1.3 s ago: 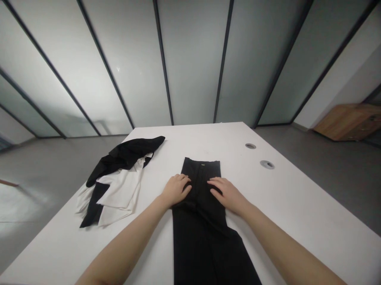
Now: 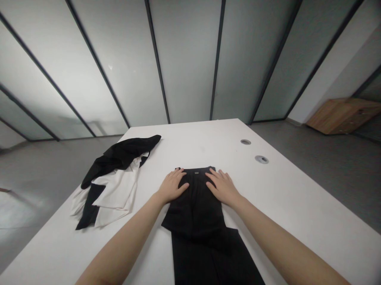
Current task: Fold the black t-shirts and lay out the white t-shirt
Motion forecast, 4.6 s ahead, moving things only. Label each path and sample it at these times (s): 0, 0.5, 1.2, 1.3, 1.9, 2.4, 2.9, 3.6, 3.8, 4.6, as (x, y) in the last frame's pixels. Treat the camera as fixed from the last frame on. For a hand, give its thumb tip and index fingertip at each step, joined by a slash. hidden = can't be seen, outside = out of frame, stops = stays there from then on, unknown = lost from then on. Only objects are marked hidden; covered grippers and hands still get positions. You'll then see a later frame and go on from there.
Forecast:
black trousers: (200, 227) (200, 228) (199, 227) (199, 227) (199, 226) (197, 216) (192, 171) (191, 173) stops
left hand: (187, 184)/(187, 174) (179, 175)/(176, 169) (178, 174)/(178, 175) (178, 174)/(179, 176) (179, 173)/(183, 183) (181, 153)/(183, 156) (174, 142)/(171, 151) (180, 180)/(176, 177) (177, 179)/(172, 178) (178, 183)/(177, 185)
right hand: (208, 183)/(205, 174) (212, 179)/(212, 170) (213, 177)/(211, 175) (214, 177)/(212, 174) (212, 177)/(211, 182) (203, 157)/(200, 159) (214, 142)/(204, 150) (208, 177)/(203, 175) (206, 179)/(203, 176) (215, 178)/(208, 176)

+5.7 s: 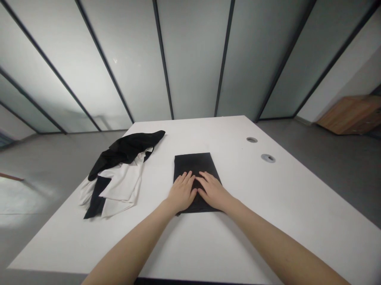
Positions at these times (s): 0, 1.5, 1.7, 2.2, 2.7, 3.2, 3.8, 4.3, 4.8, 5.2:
black trousers: (195, 180) (196, 202) (197, 200) (197, 202) (199, 228) (201, 224) stops
right hand: (200, 188)/(195, 179) (197, 186)/(195, 178) (198, 185)/(196, 177) (197, 187)/(195, 179) (195, 187)/(195, 190) (196, 180)/(196, 170) (211, 172)/(209, 167) (211, 172)/(210, 172) stops

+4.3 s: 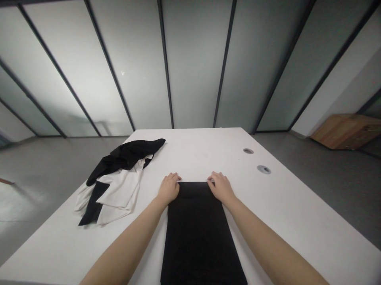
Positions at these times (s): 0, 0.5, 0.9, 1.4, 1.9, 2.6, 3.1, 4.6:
black trousers: (198, 234) (198, 234) (198, 234) (199, 233) (199, 222) (198, 221) (199, 210) (198, 201)
left hand: (175, 184)/(180, 180) (175, 183)/(178, 182) (173, 179)/(172, 179) (177, 180)/(175, 183) (178, 174)/(172, 179) (181, 176)/(178, 185) (178, 174)/(179, 174) (195, 195)/(194, 181)
right hand: (209, 181)/(208, 182) (209, 181)/(209, 182) (211, 179)/(211, 181) (211, 184)/(212, 183) (211, 176)/(216, 179) (211, 180)/(211, 184) (211, 177)/(209, 171) (196, 190)/(195, 179)

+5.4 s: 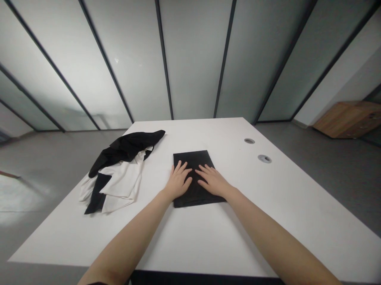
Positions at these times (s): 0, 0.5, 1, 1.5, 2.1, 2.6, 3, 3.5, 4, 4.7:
black trousers: (195, 180) (190, 172) (192, 185) (193, 184) (196, 189) (195, 189) (195, 189) (197, 184) (254, 155) (263, 155)
left hand: (191, 178)/(192, 170) (196, 180)/(189, 170) (195, 183)/(197, 175) (182, 172)/(176, 164) (199, 191)/(201, 177) (201, 203)/(200, 177) (201, 200)/(201, 177) (198, 184)/(198, 175) (190, 180)/(191, 175) (188, 180)/(189, 176)
right hand: (198, 182)/(194, 171) (208, 171)/(204, 164) (200, 175)/(196, 173) (200, 175)/(202, 165) (211, 169)/(215, 167) (219, 169)/(214, 162) (218, 171)/(209, 168) (215, 171)/(208, 163) (265, 157)/(276, 149) (253, 164)/(254, 160)

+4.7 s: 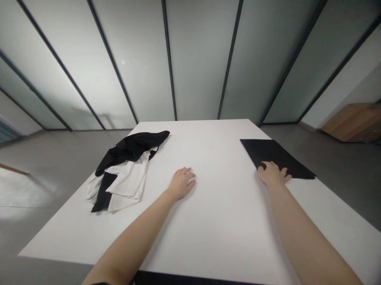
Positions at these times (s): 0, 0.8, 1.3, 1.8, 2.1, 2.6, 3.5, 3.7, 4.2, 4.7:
black t-shirt with pink print: (132, 147) (132, 147) (135, 144) (138, 133) (161, 146) (200, 211) (200, 194) (201, 198) (197, 182) (199, 182)
left hand: (194, 181)/(194, 177) (166, 147)/(166, 148) (133, 144)/(123, 144) (133, 123)/(129, 120) (152, 132)/(150, 127) (185, 240)/(193, 228) (206, 179)/(204, 175) (202, 184)/(202, 177) (190, 159)/(189, 154) (183, 156)/(184, 155)
right hand: (260, 167)/(260, 162) (242, 164)/(239, 161) (241, 165)/(238, 162) (241, 166)/(238, 163) (241, 165)/(238, 163) (241, 166)/(238, 163) (239, 166)/(237, 163) (240, 165)/(237, 163) (208, 183)/(200, 180) (220, 171)/(218, 163)

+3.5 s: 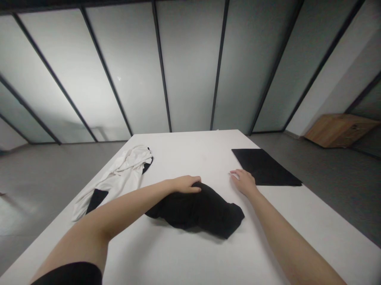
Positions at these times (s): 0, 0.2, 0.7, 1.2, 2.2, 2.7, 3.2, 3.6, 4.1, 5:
black t-shirt with pink print: (195, 208) (196, 213) (191, 195) (192, 196) (185, 168) (187, 173) (189, 184) stops
left hand: (200, 192)/(199, 187) (197, 197)/(196, 190) (183, 171)/(182, 167) (176, 169)/(177, 168) (149, 163)/(149, 162) (185, 189)/(185, 192) (169, 183)/(169, 180) (162, 191)/(167, 183) (163, 196)/(173, 180) (165, 182)/(167, 179)
right hand: (233, 176)/(230, 173) (233, 175)/(230, 173) (202, 195)/(195, 192) (213, 182)/(211, 174) (235, 168)/(236, 166) (223, 177)/(223, 173) (239, 174)/(243, 172) (247, 175)/(252, 171) (199, 201)/(190, 195) (210, 184)/(207, 174)

